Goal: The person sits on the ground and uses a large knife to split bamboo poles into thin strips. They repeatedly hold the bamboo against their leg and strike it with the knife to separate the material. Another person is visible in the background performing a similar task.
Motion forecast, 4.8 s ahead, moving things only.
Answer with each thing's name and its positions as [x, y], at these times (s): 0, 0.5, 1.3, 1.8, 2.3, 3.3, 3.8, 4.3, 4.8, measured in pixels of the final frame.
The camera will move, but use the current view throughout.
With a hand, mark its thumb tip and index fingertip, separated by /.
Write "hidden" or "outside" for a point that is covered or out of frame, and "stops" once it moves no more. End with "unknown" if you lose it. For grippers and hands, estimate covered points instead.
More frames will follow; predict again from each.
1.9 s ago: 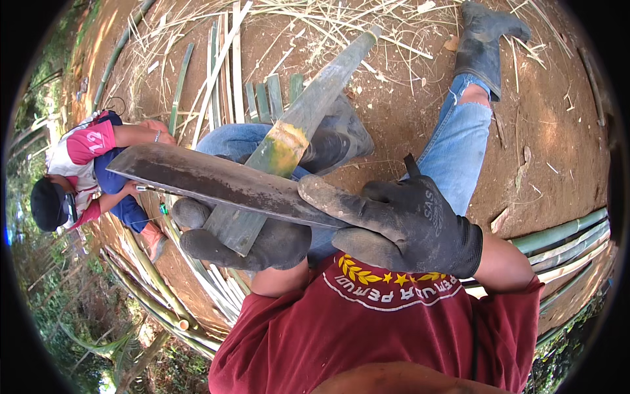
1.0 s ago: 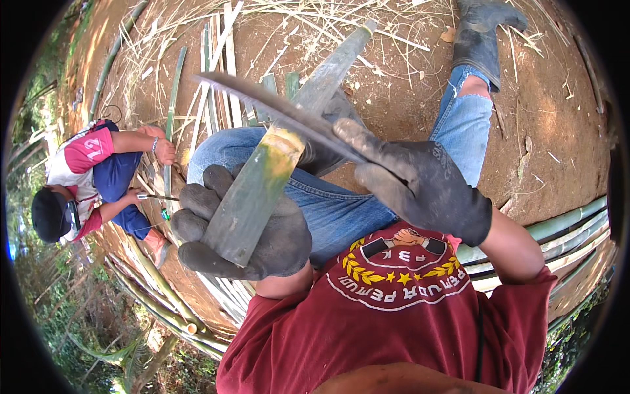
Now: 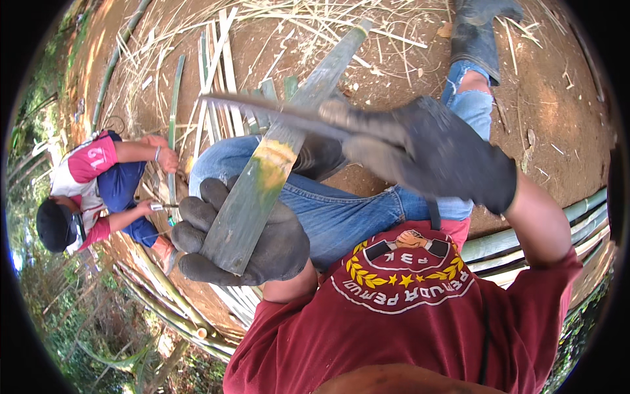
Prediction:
large knife with wooden handle: [300, 120] [288, 170] [357, 37] [362, 36] [356, 21] [368, 42] [381, 43] [428, 50] [318, 38]
green bamboo slat with pale inner side: [285, 138] [284, 126] [250, 59] [255, 69] [255, 67] [257, 66] [248, 62] [212, 30] [252, 60]
left hand: [172, 265]/[190, 241] [187, 279]/[161, 223] [100, 166]/[103, 146] [118, 164]/[92, 159] [121, 149]/[96, 128] [121, 154]/[117, 135] [107, 161]/[113, 141] [78, 97]/[88, 73] [112, 167]/[122, 117]
right hand: [358, 176]/[319, 119] [352, 200]/[323, 147] [375, 53]/[373, 46] [383, 47]/[379, 51] [384, 22]/[386, 30] [376, 55]/[376, 51] [382, 55]/[386, 52] [435, 69]/[420, 72] [353, 102]/[343, 88]

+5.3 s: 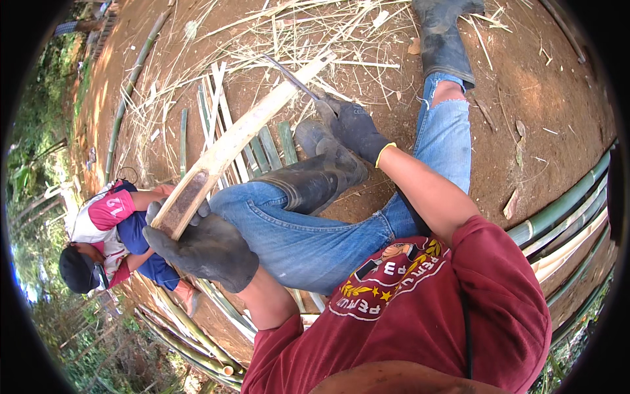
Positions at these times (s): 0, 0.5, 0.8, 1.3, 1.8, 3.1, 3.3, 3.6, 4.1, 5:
large knife with wooden handle: [303, 89] [306, 88] [206, 195] [223, 152] [206, 164] [209, 165] [214, 162] [204, 202] [255, 124] [274, 103]
green bamboo slat with pale inner side: [236, 138] [238, 140] [241, 137] [241, 129] [240, 136] [234, 157] [236, 151] [239, 155] [238, 143] [241, 115]
left hand: [147, 237]/[153, 202] [169, 229]/[153, 226] [159, 232]/[147, 198] [151, 230]/[147, 186] [172, 217]/[142, 223] [185, 229]/[151, 220] [160, 232]/[136, 208] [153, 236]/[135, 203] [153, 210]/[137, 178] [147, 162]/[162, 134]
right hand: [320, 121]/[314, 106] [329, 117]/[320, 103] [273, 194]/[240, 165] [268, 177]/[243, 143] [261, 191]/[236, 157] [272, 210]/[244, 181] [269, 193]/[255, 166] [282, 194]/[254, 169] [305, 137]/[284, 116] [319, 115]/[301, 99]

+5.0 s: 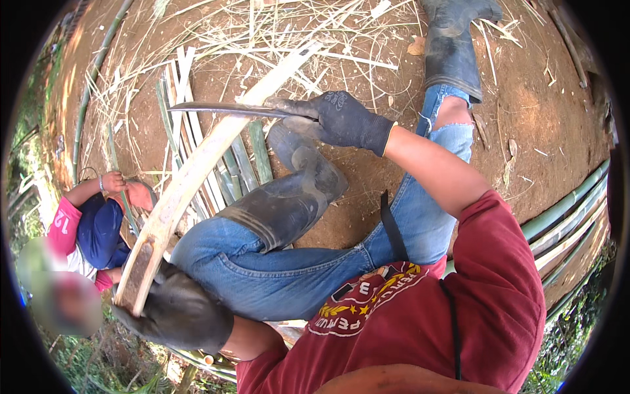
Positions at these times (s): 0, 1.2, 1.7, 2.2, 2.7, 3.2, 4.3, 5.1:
large knife with wooden handle: [246, 110] [282, 82] [271, 90] [252, 112] [285, 89] [303, 68] [258, 108] [342, 55]
green bamboo slat with pale inner side: [202, 160] [207, 165] [197, 168] [203, 166] [210, 148] [201, 163] [204, 162] [210, 150]
left hand: [96, 284]/[105, 187] [154, 261]/[111, 292] [102, 302]/[85, 237] [105, 304]/[97, 227] [116, 258]/[93, 224] [104, 299]/[87, 240] [106, 312]/[93, 232] [110, 297]/[98, 253]
right hand: [301, 126]/[281, 106] [315, 101]/[308, 85] [300, 107]/[288, 86] [311, 129]/[287, 106] [315, 104]/[305, 92] [329, 96]/[312, 80] [303, 127]/[285, 103] [358, 70]/[362, 65]

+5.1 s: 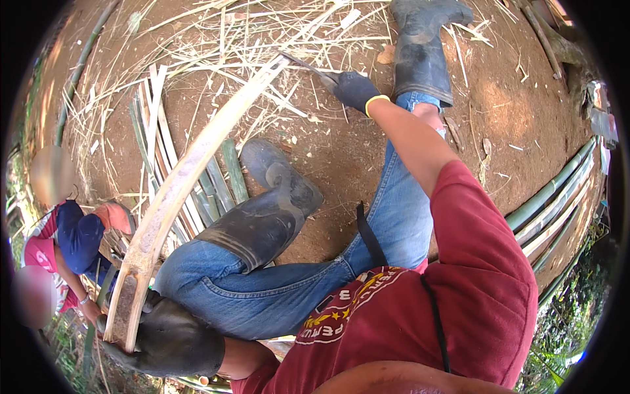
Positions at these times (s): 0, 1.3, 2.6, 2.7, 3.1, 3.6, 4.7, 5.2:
large knife with wooden handle: [310, 68] [327, 86] [327, 86] [327, 86] [327, 86] [327, 86] [327, 86] [329, 74]
green bamboo slat with pale inner side: [182, 177] [142, 254] [137, 251] [139, 252] [104, 245] [127, 235] [101, 114] [70, 205]
thin pale bamboo sliver: hidden hidden hidden hidden hidden outside [517, 150] [517, 150]
left hand: [101, 333]/[83, 289] [109, 342]/[92, 293] [103, 337]/[104, 305] [103, 334]/[106, 303] [75, 343]/[69, 278] unknown
right hand: [326, 82]/[330, 77] [196, 191]/[183, 168] [187, 166]/[182, 151] [188, 160]/[177, 145] [160, 167]/[141, 156] outside outside [349, 100]/[357, 95]

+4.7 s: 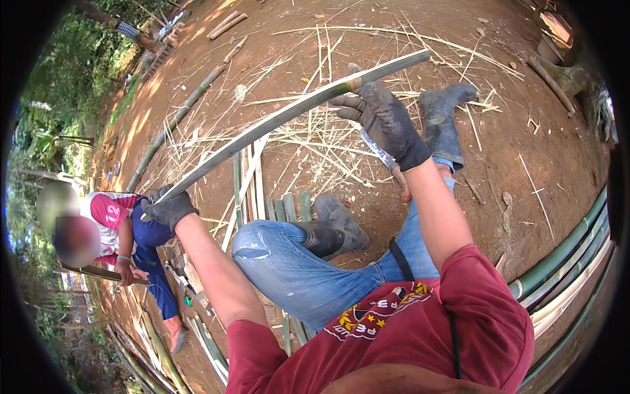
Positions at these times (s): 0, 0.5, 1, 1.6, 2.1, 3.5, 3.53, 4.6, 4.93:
large knife with wooden handle: [384, 158] [388, 154] [398, 141] [243, 160] [267, 170] [316, 167] [314, 169] [301, 163] [288, 162]
green bamboo slat with pale inner side: [276, 118] [233, 147] [240, 144] [249, 155] [243, 158] [232, 160] stops
left hand: [144, 196]/[154, 203] [137, 153]/[142, 142] [148, 135]/[173, 125] [166, 143]/[179, 156] [142, 154]/[155, 160] [140, 150]/[142, 156] [147, 151]/[146, 157] [128, 159]/[144, 155] [139, 152]/[142, 144]
right hand: [371, 86]/[349, 72] [401, 174]/[408, 171] [398, 160]/[394, 164] [285, 193]/[282, 173] [307, 193]/[304, 184] [342, 183]/[334, 170] [339, 185]/[332, 172] [306, 171]/[303, 181] [291, 172]/[286, 185]

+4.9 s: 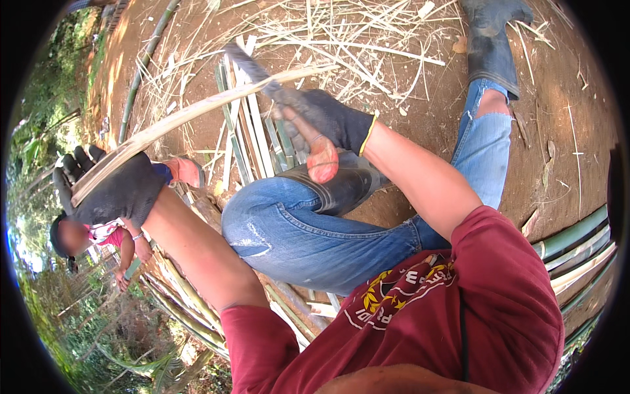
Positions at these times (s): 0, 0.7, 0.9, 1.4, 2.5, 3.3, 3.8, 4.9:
large knife with wooden handle: [271, 89] [146, 140] [147, 138] hidden [110, 58] [401, 11] [216, 55] [169, 279]
green bamboo slat with pale inner side: [192, 111] [185, 107] [184, 104] [180, 85] [114, 111] [148, 108] [170, 152] [219, 222]
left hand: [62, 186]/[65, 167] [64, 168]/[64, 149] [68, 158]/[65, 139] [56, 122]/[81, 85] [59, 166]/[70, 120] [62, 151]/[72, 125] [101, 206]/[100, 188] [171, 274]/[165, 254]
right hand: [278, 104]/[274, 123] [169, 174]/[175, 179] [168, 171]/[177, 179] unknown

